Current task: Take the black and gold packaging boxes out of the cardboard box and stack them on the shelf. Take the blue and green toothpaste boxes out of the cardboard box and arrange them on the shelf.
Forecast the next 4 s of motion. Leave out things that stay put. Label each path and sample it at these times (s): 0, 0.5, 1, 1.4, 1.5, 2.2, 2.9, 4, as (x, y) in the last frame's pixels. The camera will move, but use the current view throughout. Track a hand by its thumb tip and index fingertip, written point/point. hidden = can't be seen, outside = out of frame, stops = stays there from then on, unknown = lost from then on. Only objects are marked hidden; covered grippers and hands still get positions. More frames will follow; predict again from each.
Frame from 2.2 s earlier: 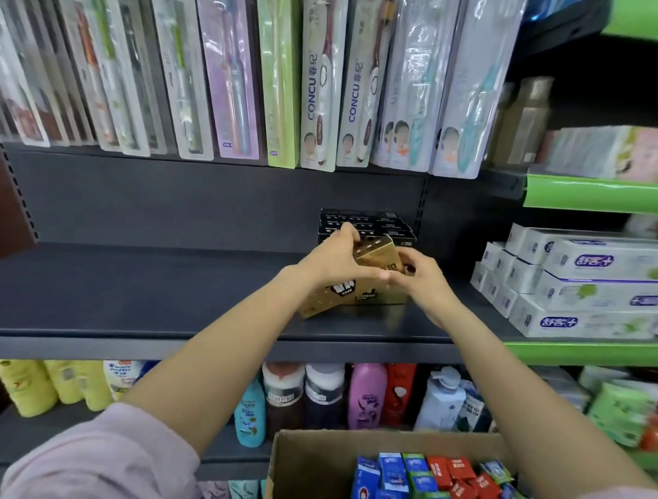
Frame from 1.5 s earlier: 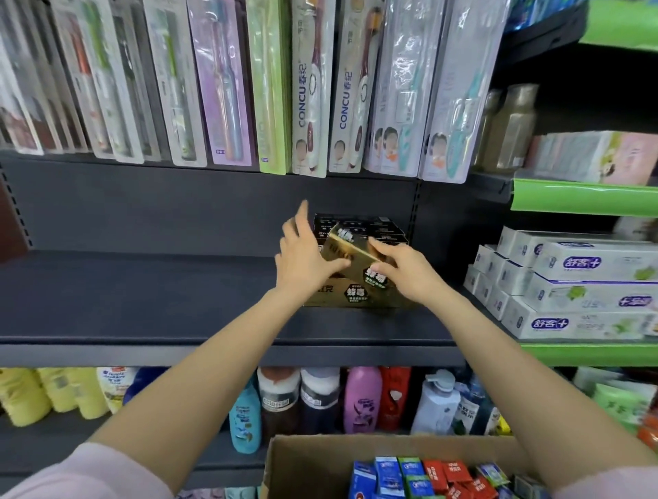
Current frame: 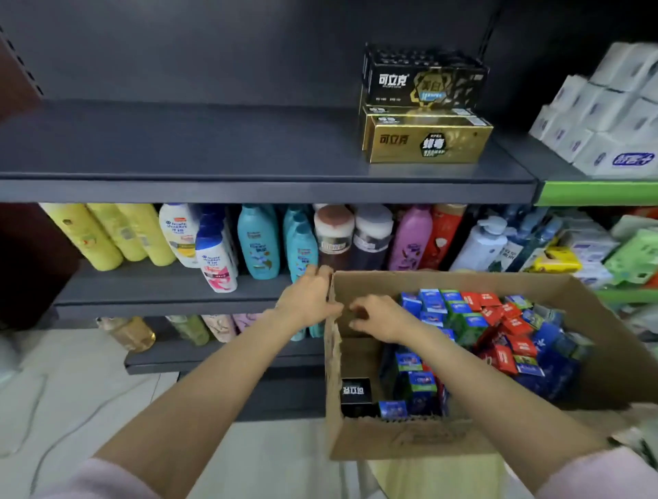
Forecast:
black toothpaste box: (357, 397) (353, 392) (364, 343) (410, 206) (417, 178) (424, 67) (429, 92) hidden
left hand: (342, 304)/(332, 276) (338, 327)/(336, 318) (340, 292)/(351, 270) (409, 196)/(397, 189) (413, 164)/(401, 162) (408, 71)/(378, 49) (388, 91)/(360, 66) (378, 334)/(369, 335)
right hand: (352, 323)/(350, 313) (343, 364)/(337, 353) (360, 319)/(366, 299) (423, 159)/(426, 151) (429, 151)/(424, 143) (449, 56)/(436, 20) (435, 88)/(431, 58) (406, 306)/(408, 288)

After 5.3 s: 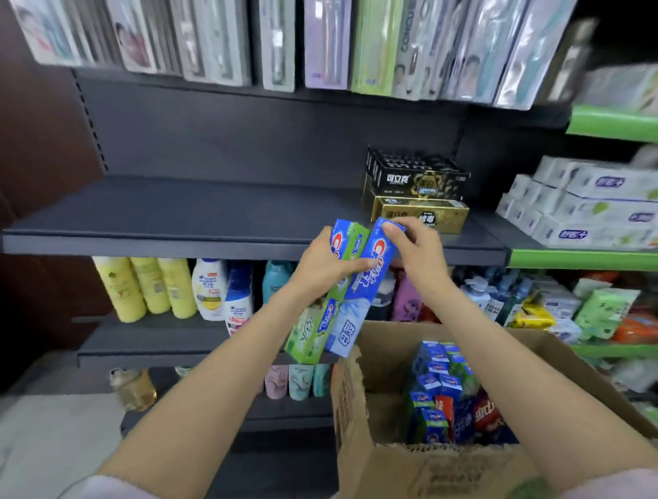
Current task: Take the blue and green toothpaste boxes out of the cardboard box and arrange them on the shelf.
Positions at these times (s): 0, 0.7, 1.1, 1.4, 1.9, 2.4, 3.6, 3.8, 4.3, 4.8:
blue Crest toothpaste box: (364, 288) (306, 171) (313, 169) (315, 177) stops
green and blue Crest toothpaste box: (325, 296) (265, 199) (274, 175) (279, 176) (300, 172) (315, 155) (313, 162) stops
left hand: (378, 262)/(353, 243) (283, 152)/(266, 157) (278, 128)/(264, 139) (271, 132)/(263, 147) (263, 142)/(248, 150) (287, 150)/(269, 132) (365, 280)/(367, 290) (397, 318)/(401, 331) (427, 362)/(434, 355) (437, 367)/(422, 351)
right hand: (382, 225)/(380, 226) (309, 173)/(304, 152) (325, 164)/(313, 153) (319, 168)/(320, 156) (302, 163)/(293, 153) (326, 146)/(318, 138) (394, 290)/(389, 299) (431, 338)/(432, 345) (470, 369)/(458, 344) (467, 362)/(467, 350)

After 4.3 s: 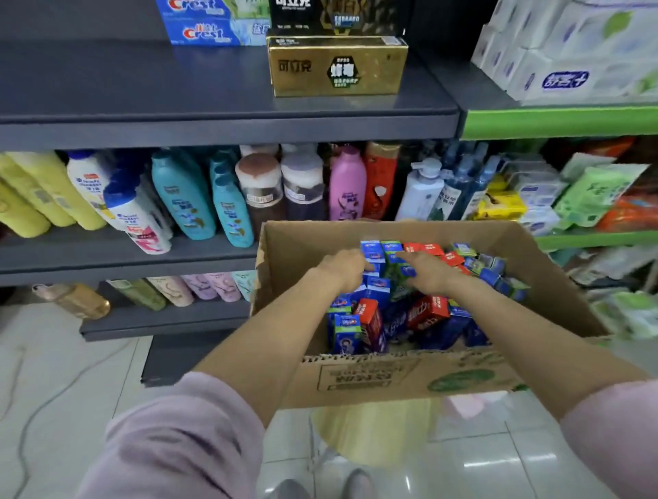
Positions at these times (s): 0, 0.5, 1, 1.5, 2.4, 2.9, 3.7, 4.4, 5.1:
blue Crest toothpaste box: hidden (362, 275) (347, 248) (214, 152) (118, 10) (202, 44) (219, 44) stops
green and blue Crest toothpaste box: hidden (402, 272) (375, 236) (278, 193) outside (225, 31) outside (180, 4) (201, 9)
left hand: (354, 273)/(369, 265) (368, 278)/(357, 261) (337, 201)/(329, 201) (124, 32)/(138, 78) outside (165, 34)/(138, 23) outside (128, 6)/outside (147, 6)/outside
right hand: (404, 279)/(398, 251) (403, 271)/(407, 258) (367, 192)/(365, 172) (213, 65)/(226, 102) outside outside outside outside (197, 9)/outside

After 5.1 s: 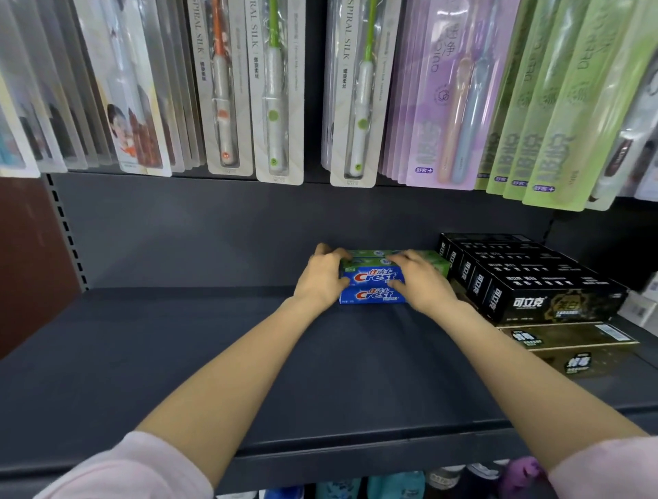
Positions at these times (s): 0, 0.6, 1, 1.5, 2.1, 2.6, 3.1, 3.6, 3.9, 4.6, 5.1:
green and blue Crest toothpaste box: (380, 272) (419, 283) stops
blue Crest toothpaste box: hidden outside outside outside outside outside outside (542, 432) (391, 340) (388, 306) (396, 305)
green and blue Crest toothpaste box: hidden hidden hidden hidden hidden outside outside (636, 470) (464, 348) (370, 263) (374, 269)
left hand: (347, 277)/(348, 255) (450, 342)/(450, 343) outside outside outside outside (651, 480)/(613, 474) (487, 352)/(492, 363) (353, 310)/(330, 293) (351, 301)/(340, 286) (373, 276)/(371, 268)
right hand: (389, 278)/(387, 251) (468, 345)/(456, 340) outside outside outside outside outside (564, 467)/(536, 330) (408, 346)/(407, 268) (369, 280)/(354, 244) (379, 229)/(408, 202)

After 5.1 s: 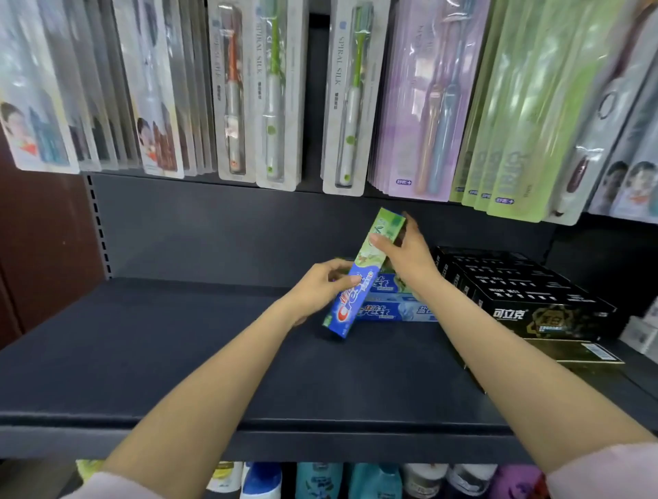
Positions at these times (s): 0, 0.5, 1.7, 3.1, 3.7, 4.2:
blue Crest toothpaste box: hidden hidden outside outside outside (389, 415)
green and blue Crest toothpaste box: hidden hidden outside outside outside (424, 405)
left hand: (360, 278)/(361, 271) (365, 272)/(366, 249) (495, 398)/(486, 392) (564, 480)/outside (643, 489)/(584, 479) (452, 362)/(416, 335)
right hand: (368, 235)/(399, 212) (383, 282)/(380, 256) (527, 402)/(509, 400) outside (649, 407)/(626, 407) (443, 369)/(432, 313)

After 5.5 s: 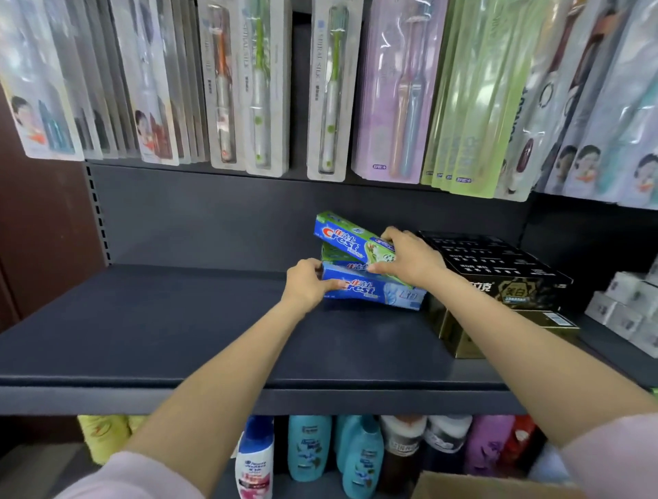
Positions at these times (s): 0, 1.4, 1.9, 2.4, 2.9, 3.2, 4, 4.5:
green and blue Crest toothpaste box: (362, 243) (365, 274) (349, 267) stops
blue Crest toothpaste box: outside outside outside outside outside outside (472, 423) (375, 306)
blue Crest toothpaste box: outside outside outside outside outside outside outside (465, 404)
left hand: (346, 283)/(327, 274) (348, 283)/(332, 256) (500, 443)/(498, 438) outside outside/(512, 497) (530, 482)/(513, 464) (469, 345)/(469, 359) (398, 324)/(383, 314)
right hand: (365, 268)/(381, 242) (399, 285)/(397, 268) (537, 454)/(520, 446) outside outside outside (509, 398)/(529, 393) (400, 287)/(411, 293)

